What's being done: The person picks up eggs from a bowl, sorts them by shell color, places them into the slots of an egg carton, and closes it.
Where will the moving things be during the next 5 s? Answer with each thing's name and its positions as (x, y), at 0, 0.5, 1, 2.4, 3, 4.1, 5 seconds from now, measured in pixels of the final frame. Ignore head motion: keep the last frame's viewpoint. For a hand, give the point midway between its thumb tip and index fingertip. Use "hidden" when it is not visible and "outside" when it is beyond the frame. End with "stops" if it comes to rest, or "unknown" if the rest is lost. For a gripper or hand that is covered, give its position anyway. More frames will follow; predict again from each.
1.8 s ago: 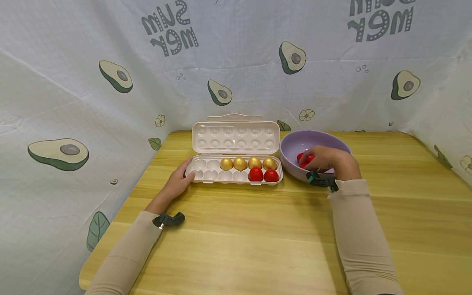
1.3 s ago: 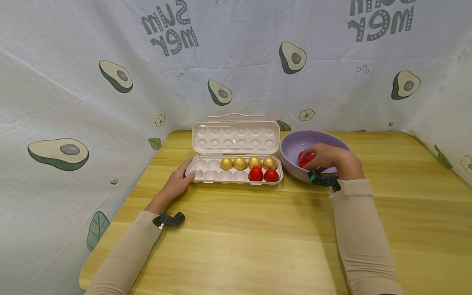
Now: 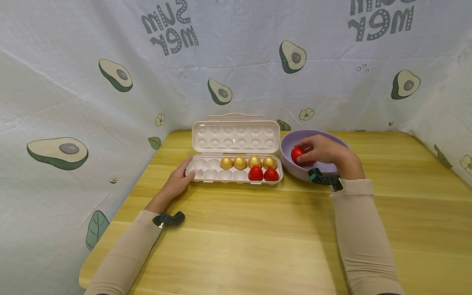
red egg: (298, 154) (296, 150) (292, 146) (273, 144) (263, 145) (248, 155) (243, 164)
right hand: (306, 155) (304, 151) (299, 147) (280, 144) (270, 146) (254, 156) (249, 165)

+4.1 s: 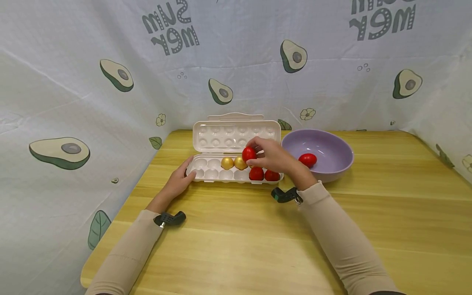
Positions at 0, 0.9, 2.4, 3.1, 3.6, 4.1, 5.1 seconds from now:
red egg: (249, 155) (244, 164) (242, 170) (240, 173) stops
right hand: (255, 156) (250, 165) (248, 172) (249, 172) (249, 172) (253, 166) (279, 147)

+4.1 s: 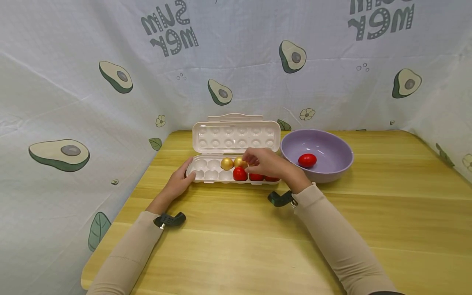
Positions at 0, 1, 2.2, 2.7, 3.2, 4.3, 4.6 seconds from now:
right hand: (253, 167) (278, 147) (307, 139) (310, 145) (312, 150) (311, 160) (311, 159)

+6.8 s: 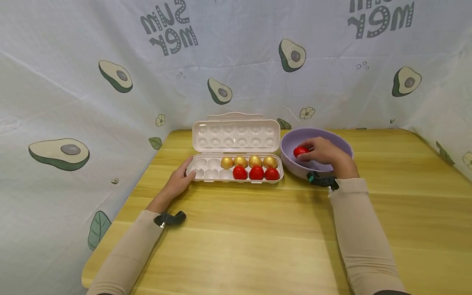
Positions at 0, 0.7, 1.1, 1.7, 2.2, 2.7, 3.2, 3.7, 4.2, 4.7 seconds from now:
red egg: (301, 152) (297, 145) (292, 143) (277, 143) (269, 142) (259, 143) (248, 149) (239, 154) (233, 157) (230, 161)
right hand: (307, 155) (304, 148) (297, 146) (283, 143) (275, 143) (264, 144) (253, 150) (245, 155) (239, 157) (235, 162)

